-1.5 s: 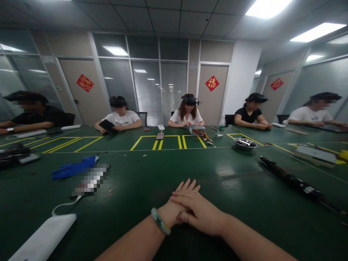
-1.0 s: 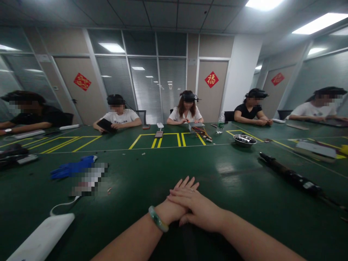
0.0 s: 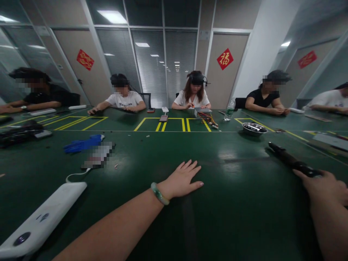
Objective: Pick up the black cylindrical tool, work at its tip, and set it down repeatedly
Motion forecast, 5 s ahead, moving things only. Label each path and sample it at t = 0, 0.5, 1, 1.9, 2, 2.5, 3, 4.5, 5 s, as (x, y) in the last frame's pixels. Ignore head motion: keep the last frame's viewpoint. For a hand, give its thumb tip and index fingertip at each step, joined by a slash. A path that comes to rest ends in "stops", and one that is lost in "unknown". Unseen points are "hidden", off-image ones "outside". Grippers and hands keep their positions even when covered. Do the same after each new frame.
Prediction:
black cylindrical electric screwdriver with cord: (294, 162) (268, 158) (248, 160) (166, 171) (167, 171) (168, 172) (167, 172) (184, 167) (287, 172)
right hand: (298, 170)/(323, 175) (278, 166)/(290, 165) unknown

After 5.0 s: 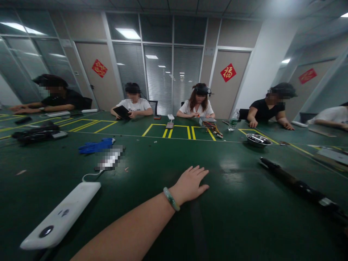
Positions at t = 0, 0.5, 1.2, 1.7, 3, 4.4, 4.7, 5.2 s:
black cylindrical electric screwdriver with cord: (298, 186) (298, 186) (298, 186) (298, 186) (263, 168) (183, 172) stops
left hand: (209, 187)/(210, 171) (209, 188)/(208, 173) (205, 191)/(209, 177) (204, 192)/(209, 178) (211, 186)/(208, 167) (194, 179)/(198, 172) (202, 180)/(202, 176) (201, 178)/(202, 176)

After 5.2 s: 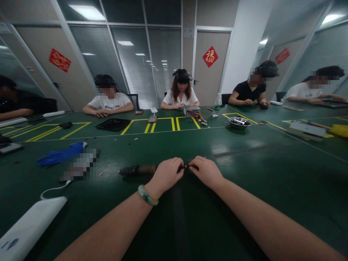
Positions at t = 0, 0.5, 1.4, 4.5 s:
left hand: (182, 170)/(182, 168) (182, 170)/(182, 168) (182, 170)/(184, 158) unknown

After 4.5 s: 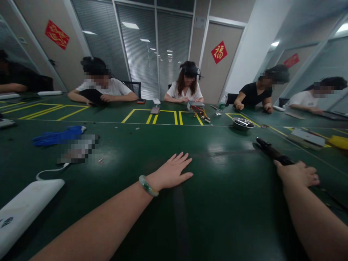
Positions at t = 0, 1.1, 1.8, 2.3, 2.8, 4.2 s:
black cylindrical electric screwdriver with cord: hidden (260, 150) (168, 160) (167, 161) (163, 162) (163, 161)

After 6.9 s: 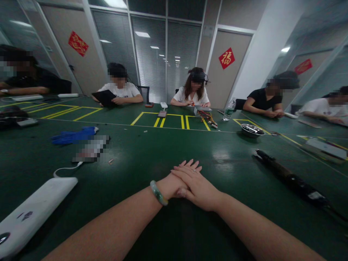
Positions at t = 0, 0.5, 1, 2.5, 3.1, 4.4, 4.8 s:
black cylindrical electric screwdriver with cord: (288, 178) (288, 178) (288, 178) (214, 159) (172, 165) stops
left hand: (197, 195)/(203, 171) (193, 194)/(203, 170) (199, 193)/(204, 170) (206, 183)/(207, 158) (202, 171)/(202, 153) (201, 175)/(200, 172) (201, 176)/(202, 173)
right hand: (178, 193)/(173, 172) (178, 196)/(173, 172) (183, 190)/(177, 168) (228, 166)/(229, 157) (196, 174)/(194, 158) (212, 171)/(210, 171) (209, 177)/(208, 177)

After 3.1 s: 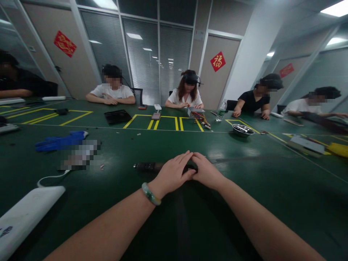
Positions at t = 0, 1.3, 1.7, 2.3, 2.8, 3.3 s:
left hand: (195, 171)/(194, 154) (194, 175)/(194, 172) stops
right hand: (190, 174)/(187, 159) (205, 171)/(203, 171) (202, 176)/(201, 177) (203, 175)/(201, 176) (201, 176)/(200, 176) (200, 172)/(198, 174)

